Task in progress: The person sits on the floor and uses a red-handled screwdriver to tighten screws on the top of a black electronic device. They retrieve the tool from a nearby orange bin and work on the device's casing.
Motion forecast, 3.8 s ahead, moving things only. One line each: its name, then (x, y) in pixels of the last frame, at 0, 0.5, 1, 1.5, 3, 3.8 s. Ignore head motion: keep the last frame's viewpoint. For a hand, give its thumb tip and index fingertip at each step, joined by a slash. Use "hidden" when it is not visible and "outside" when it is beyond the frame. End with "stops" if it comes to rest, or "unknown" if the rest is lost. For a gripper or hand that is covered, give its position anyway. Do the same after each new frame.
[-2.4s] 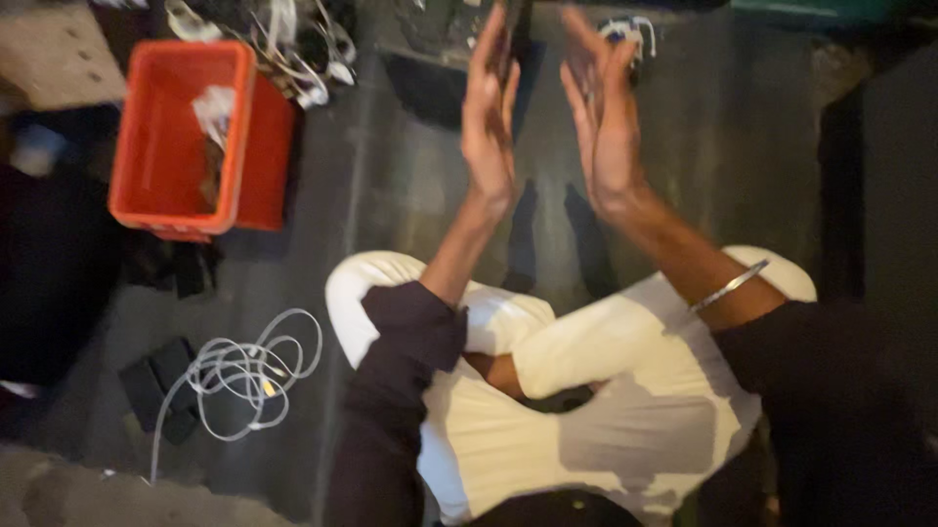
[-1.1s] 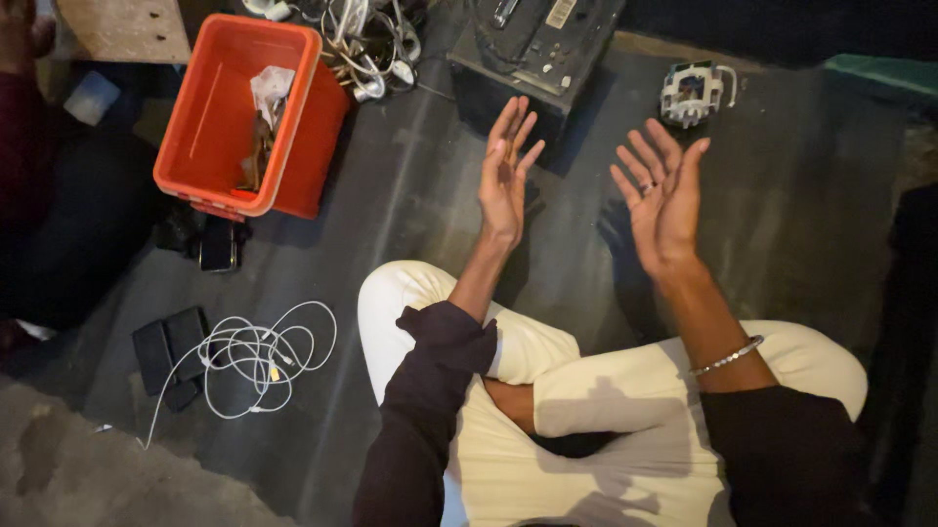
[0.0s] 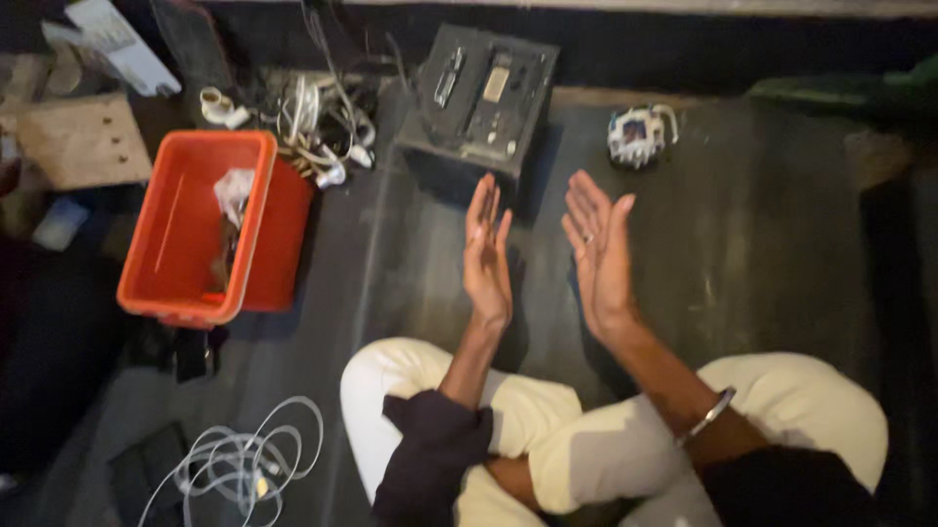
black speaker box: (481, 110) (481, 110) (481, 110) (481, 110) (534, 132) (546, 150)
left hand: (477, 229)/(481, 182) (468, 219)/(474, 170) (466, 222)/(459, 171) (483, 202)/(460, 162) (555, 274)/(571, 253) (467, 171)/(454, 173)
right hand: (631, 205)/(579, 178) (642, 189)/(585, 162) (648, 190)/(592, 164) (635, 192)/(582, 170) (550, 208)/(554, 159) (607, 153)/(630, 141)

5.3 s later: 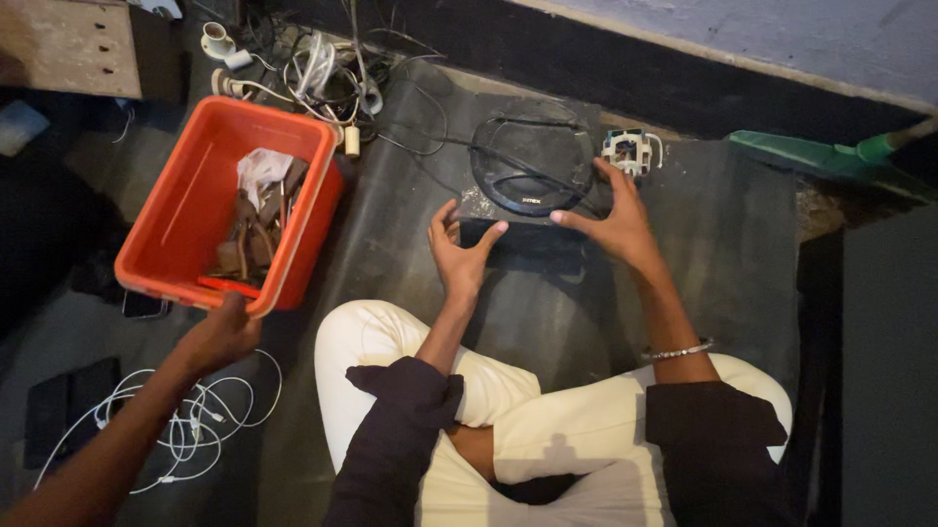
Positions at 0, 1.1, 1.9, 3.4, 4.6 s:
black speaker box: (531, 176) (543, 170) (542, 174) (551, 190) (544, 186)
left hand: (503, 224)/(453, 200) (525, 249)/(474, 215) (502, 219)/(467, 202) (454, 208)/(468, 198) (460, 215)/(486, 236)
right hand: (555, 220)/(599, 160) (598, 197)/(598, 199) (636, 179)/(622, 206) (639, 175)/(625, 176) (622, 163)/(610, 148)

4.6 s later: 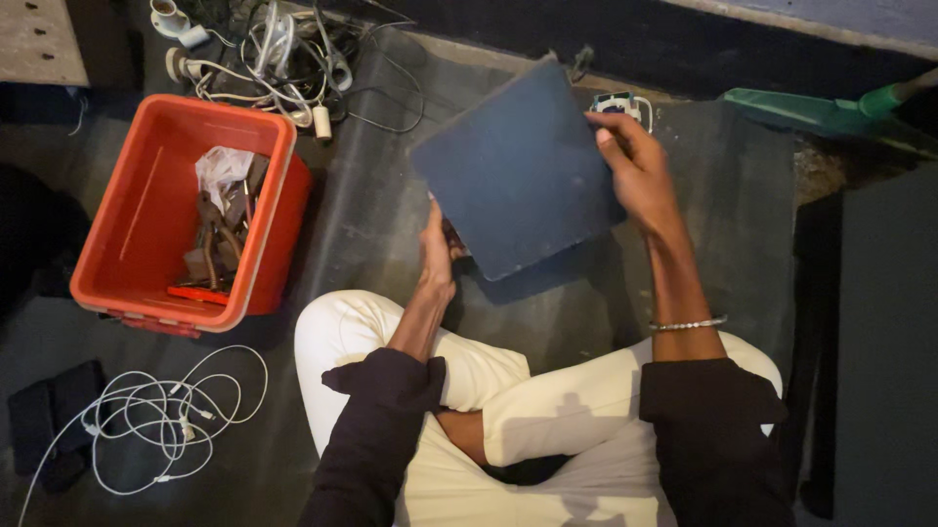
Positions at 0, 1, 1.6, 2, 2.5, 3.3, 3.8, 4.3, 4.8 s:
black speaker box: (520, 168) (517, 166) (545, 176) (528, 193) (543, 187) (538, 194) (528, 195) (553, 194) (553, 194)
left hand: (435, 203)/(465, 222) (415, 198)/(455, 189) (440, 214)/(449, 215) (444, 180)/(452, 174) (462, 205)/(461, 186) (455, 188)/(456, 175) (458, 190)/(460, 171) (366, 176)/(356, 154) (251, 232)/(247, 219)
right hand: (602, 140)/(589, 123) (576, 144)/(592, 112) (475, 230)/(477, 153) (558, 160)/(594, 127) (581, 143)/(617, 113) (591, 163)/(628, 126) (573, 163)/(601, 126) (398, 205)/(402, 163) (262, 223)/(253, 201)

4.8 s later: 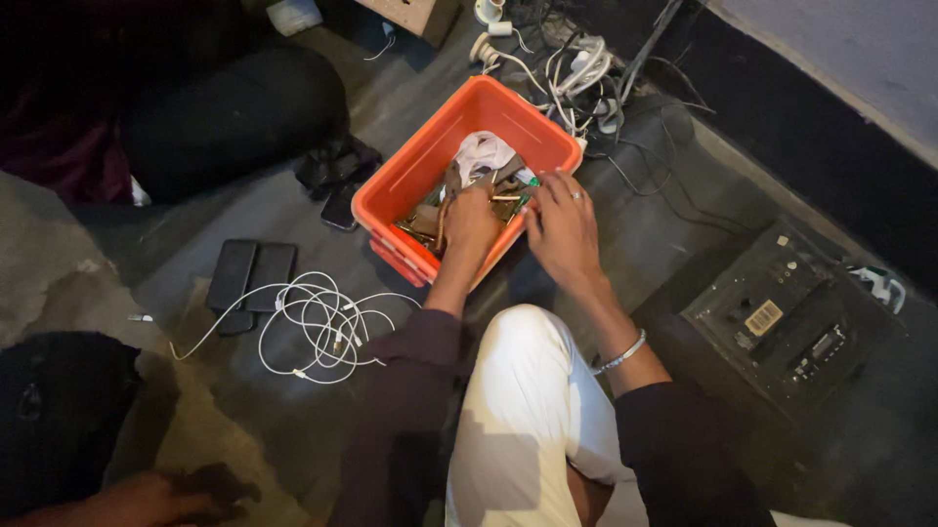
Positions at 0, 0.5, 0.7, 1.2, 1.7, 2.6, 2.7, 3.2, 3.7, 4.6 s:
red-handled screwdriver: hidden hidden hidden hidden hidden hidden hidden (523, 178) (557, 205) (792, 316)
left hand: (490, 207)/(491, 195) (510, 206)/(484, 192) (491, 204)/(484, 198) (498, 207)/(491, 148) (499, 193)/(494, 153) (518, 164)/(513, 154) (518, 167)/(521, 161) (539, 153)/(553, 146) (667, 192)/(698, 170) (795, 243)/(777, 182)
right hand: (528, 211)/(533, 191) (513, 206)/(515, 192) (522, 200)/(529, 167) (522, 206)/(528, 173) (527, 203)/(526, 177) (527, 202)/(526, 176) (529, 202)/(528, 177) (527, 209)/(534, 186) (581, 215)/(579, 195) (770, 353)/(788, 317)

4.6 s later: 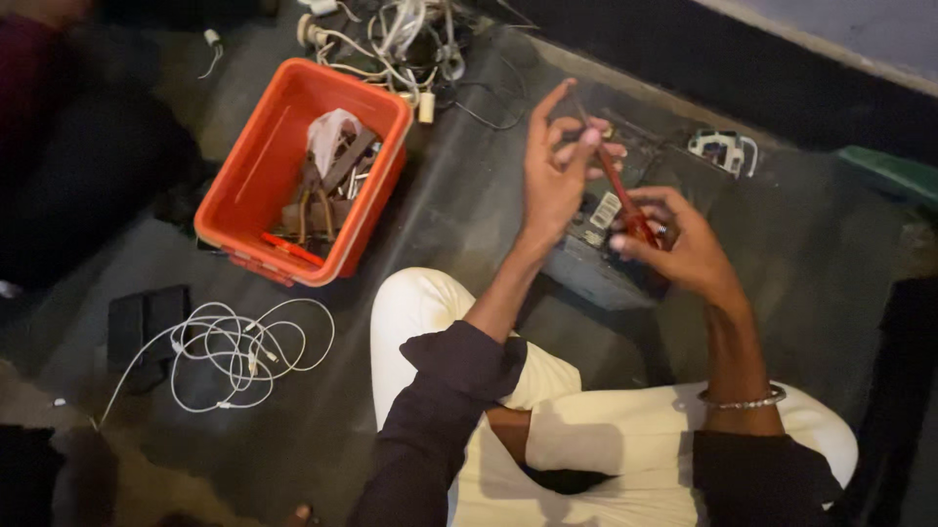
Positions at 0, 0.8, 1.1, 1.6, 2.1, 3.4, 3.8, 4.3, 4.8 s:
red-handled screwdriver: (621, 198) (698, 195) (709, 139) (692, 118) (673, 145) (695, 172) (686, 175) (686, 171) (687, 189)
left hand: (596, 130)/(567, 79) (551, 143)/(556, 135) (557, 166)/(561, 157) (627, 220)/(638, 207) (632, 233)/(641, 222) (631, 248)/(639, 236) (619, 245)/(637, 242) (625, 246)/(643, 241) (632, 256)/(632, 237)
right hand: (618, 237)/(625, 199) (869, 200)/(761, 182) (754, 126)/(776, 85) (669, 163)/(697, 99) (662, 186)/(682, 120) (693, 186)/(717, 127) (654, 192)/(736, 140) (675, 190)/(772, 107) (714, 199)/(767, 122)

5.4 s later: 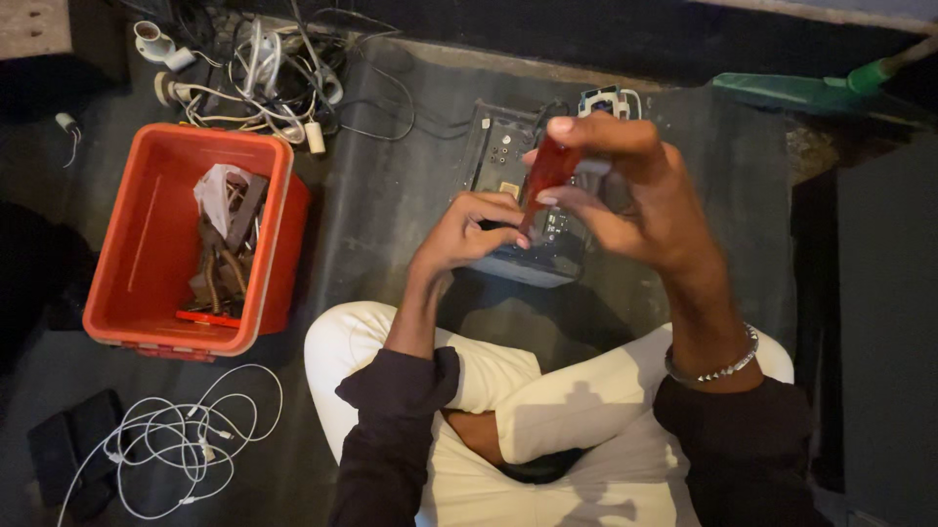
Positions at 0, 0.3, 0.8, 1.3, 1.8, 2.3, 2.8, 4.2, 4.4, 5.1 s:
left hand: (521, 241)/(528, 231) (519, 242)/(528, 232) (514, 236)/(525, 228) (518, 240)/(525, 227) (524, 243)/(520, 218) (524, 234)/(510, 219) (523, 231)/(524, 214) stops
right hand: (545, 200)/(565, 130) (526, 203)/(551, 130) (523, 181)/(550, 109) (546, 196)/(550, 131) (543, 214)/(562, 151) (531, 207)/(537, 153) (533, 199)/(562, 133) (539, 181)/(542, 118) (557, 193)/(543, 132) (547, 188)/(544, 128)

